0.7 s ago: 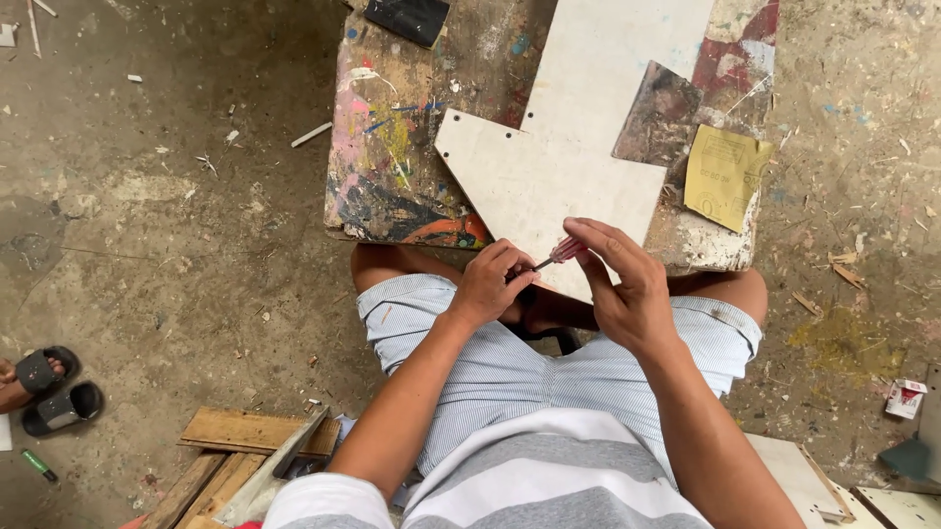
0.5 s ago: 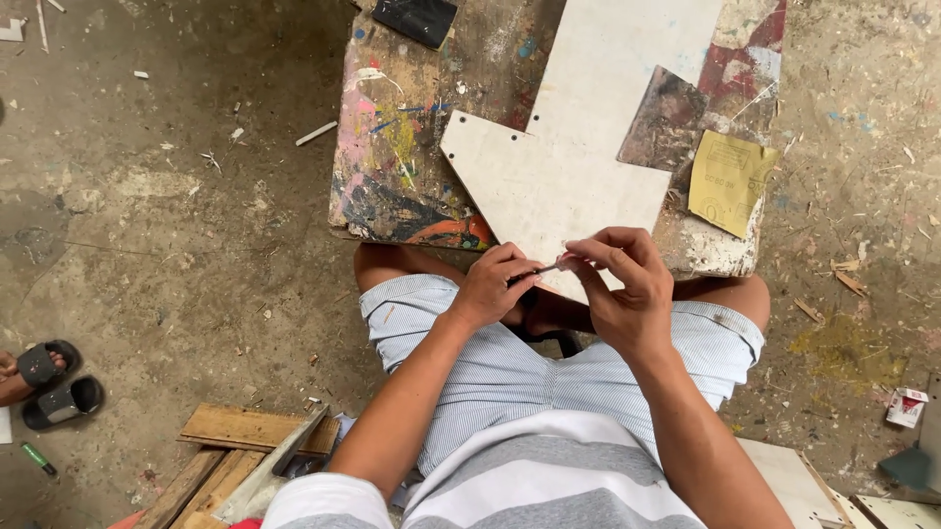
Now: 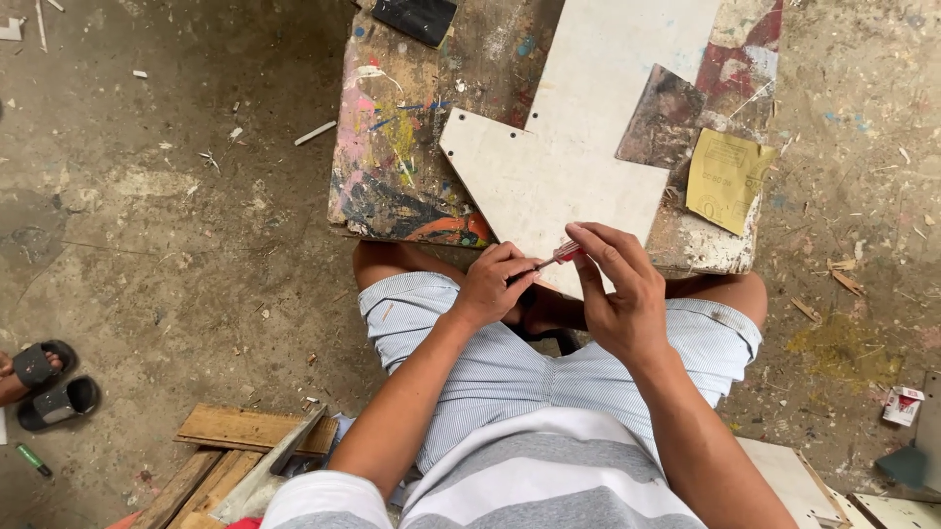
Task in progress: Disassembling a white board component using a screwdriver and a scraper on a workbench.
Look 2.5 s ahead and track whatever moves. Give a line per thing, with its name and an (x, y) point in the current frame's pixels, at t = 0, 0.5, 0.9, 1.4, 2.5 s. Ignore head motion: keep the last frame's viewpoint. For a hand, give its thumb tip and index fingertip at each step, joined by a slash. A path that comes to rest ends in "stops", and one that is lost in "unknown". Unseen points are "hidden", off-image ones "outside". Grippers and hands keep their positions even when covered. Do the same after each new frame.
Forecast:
red-handled screwdriver: (559, 256) (557, 261) (561, 258) (564, 260) (578, 260)
right hand: (576, 252)/(567, 227) (566, 254)/(567, 231) (570, 251)/(573, 224) (577, 255)/(573, 216) (589, 250)/(604, 215)

